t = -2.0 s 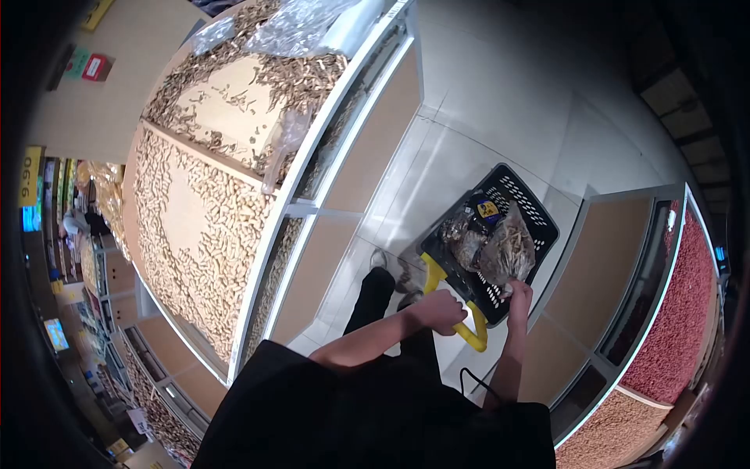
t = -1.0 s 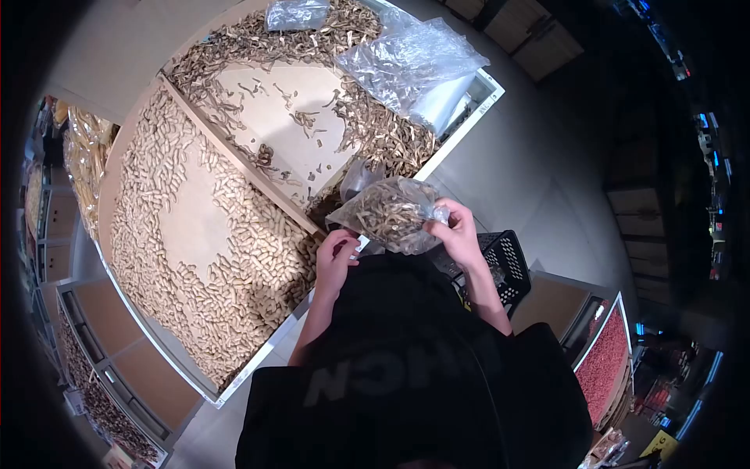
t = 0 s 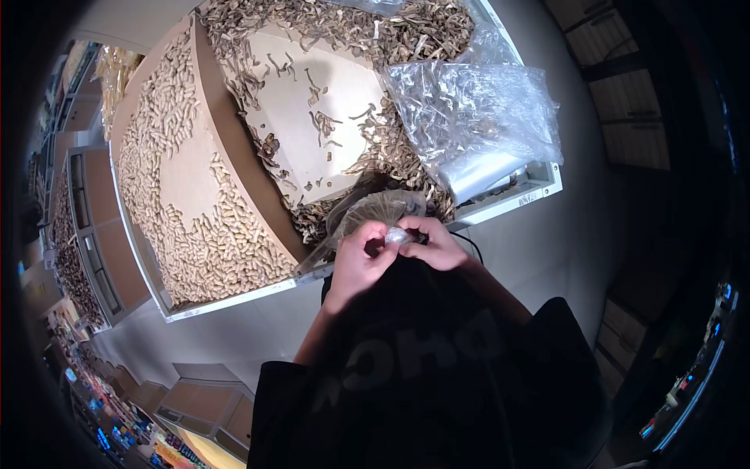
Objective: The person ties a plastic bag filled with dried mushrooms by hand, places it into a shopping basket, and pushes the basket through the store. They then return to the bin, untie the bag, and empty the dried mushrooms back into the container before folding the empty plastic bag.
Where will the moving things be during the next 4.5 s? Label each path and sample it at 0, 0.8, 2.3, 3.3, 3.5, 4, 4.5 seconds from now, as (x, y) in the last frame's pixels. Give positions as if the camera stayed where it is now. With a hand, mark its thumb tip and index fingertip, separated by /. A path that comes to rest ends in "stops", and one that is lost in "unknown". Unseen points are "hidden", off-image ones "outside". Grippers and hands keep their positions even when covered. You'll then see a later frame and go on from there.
clear plastic bag for dried mushrooms: (381, 216) (399, 210) (375, 226) (381, 223) (380, 223) stops
left hand: (393, 243)/(387, 234) (405, 243)/(398, 229) (390, 254)/(380, 248) (381, 247)/(376, 246) (376, 249)/(372, 249) (381, 250)/(376, 244) (385, 248)/(382, 248)
right hand: (401, 253)/(397, 241) (413, 241)/(410, 228) (397, 240)/(388, 243) (393, 240)/(387, 239) (395, 247)/(388, 237) (397, 242)/(391, 232) (393, 251)/(389, 242)

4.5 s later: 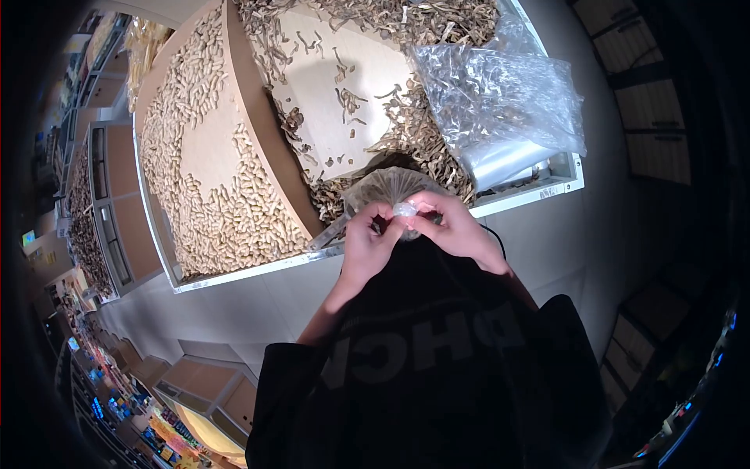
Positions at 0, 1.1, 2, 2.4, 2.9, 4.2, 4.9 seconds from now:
clear plastic bag for dried mushrooms: (393, 195) (399, 210) (404, 215) (406, 218) (413, 214) (405, 206) (409, 196)
left hand: (401, 220)/(398, 219) (403, 215)/(396, 214) (403, 218)/(394, 222) (397, 217)/(390, 218) (393, 216)/(386, 220) (395, 209)/(391, 215) (375, 209)/(378, 211)
right hand: (410, 222)/(406, 212) (415, 208)/(413, 196) (406, 196)/(406, 189) (427, 183)/(424, 165) (460, 166)/(446, 143) (401, 210)/(390, 196) (404, 207)/(394, 180)

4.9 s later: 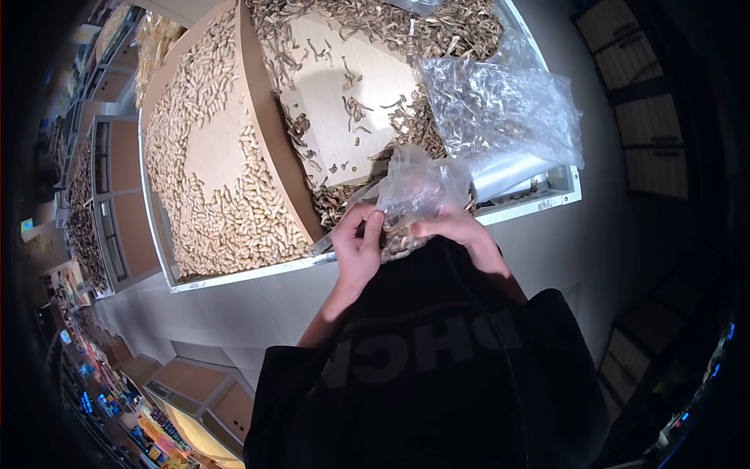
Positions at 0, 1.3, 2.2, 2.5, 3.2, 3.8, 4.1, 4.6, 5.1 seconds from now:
clear plastic bag for dried mushrooms: (412, 202) (369, 186) (364, 140) (359, 135) (379, 97) (390, 76) (390, 100) (412, 142) (417, 141)
left hand: (379, 213)/(382, 216) (307, 197)/(318, 229) (279, 128)/(299, 146) (252, 113)/(275, 125) (209, 86)/(231, 137) (253, 92)/(270, 130) (237, 113)/(262, 130) (311, 202)/(344, 206) (340, 190)/(352, 197)
right hand: (407, 212)/(398, 186) (396, 160)/(372, 173) (407, 154)/(385, 170) (413, 114)/(400, 125) (437, 53)/(422, 75) (472, 81)/(457, 79) (478, 110)/(469, 102) (455, 230)/(451, 218) (444, 202)/(437, 196)

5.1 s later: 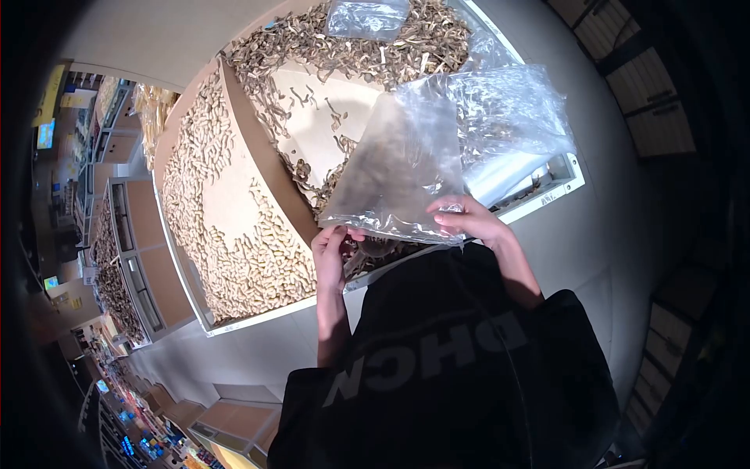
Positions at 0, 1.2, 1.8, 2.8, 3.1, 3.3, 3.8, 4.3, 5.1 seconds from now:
clear plastic bag for dried mushrooms: (401, 168) (364, 238) (372, 223) (370, 212) (384, 241) (386, 231) (379, 232) (349, 249) (337, 283)
left hand: (340, 226)/(352, 230) (276, 294)/(287, 266) (294, 233)/(340, 226) (320, 240)/(326, 236) (299, 238)/(312, 225) (307, 226)/(327, 213) (336, 236)/(339, 226) (311, 252)/(317, 248) (308, 258)/(314, 242)
right hand: (436, 221)/(430, 215) (441, 232)/(423, 216) (443, 267)/(419, 237) (427, 181)/(414, 183) (429, 179)/(420, 185) (422, 188)/(411, 174) (424, 229)/(419, 209) (399, 242)/(390, 234) (367, 306)/(367, 278)

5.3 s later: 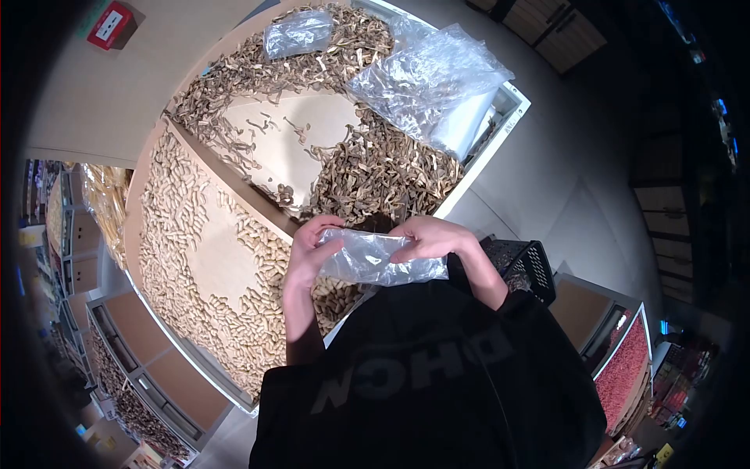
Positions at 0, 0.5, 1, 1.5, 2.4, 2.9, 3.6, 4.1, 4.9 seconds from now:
clear plastic bag for dried mushrooms: (379, 258) (367, 214) (381, 252) (382, 233) (428, 170) (451, 82) hidden hidden hidden
black shopping basket with yellow handle: (517, 272) (517, 272) (517, 272) (517, 272) (517, 272) (517, 272) (523, 301) (532, 307) (559, 284)
left hand: (341, 244)/(338, 217) (363, 233)/(360, 217) (354, 231)/(364, 223) (345, 242)/(376, 232) (423, 187)/(420, 172) (445, 102)/(453, 83) (463, 316)/(472, 314) (463, 330)/(466, 321) (535, 320)/(541, 314)
right hand: (394, 261)/(390, 250) (381, 218)/(372, 207) (399, 213)/(380, 222) (399, 227)/(393, 217) (446, 175)/(446, 164) (528, 215)/(527, 213) (505, 345)/(501, 351) (516, 339)/(510, 349) (548, 316)/(542, 326)

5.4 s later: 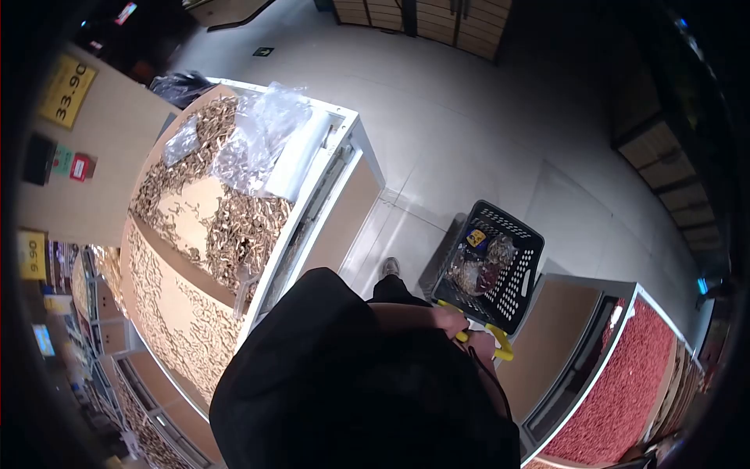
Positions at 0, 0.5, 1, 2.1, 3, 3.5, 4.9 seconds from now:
black shopping basket with yellow handle: (489, 265) (485, 243) (489, 241) (484, 200) (453, 149) (421, 125) (341, 78)
left hand: (451, 338)/(457, 330) (516, 313)/(514, 313) (505, 304)/(499, 304) (490, 258)/(487, 256) (513, 171)/(507, 168) (481, 120)/(476, 119) (360, 40)/(359, 45)
right hand: (453, 339)/(469, 339) (499, 325)/(502, 323) (501, 312)/(503, 307) (497, 254)/(500, 252) (510, 168)/(511, 163) (473, 113)/(477, 110) (358, 38)/(362, 41)

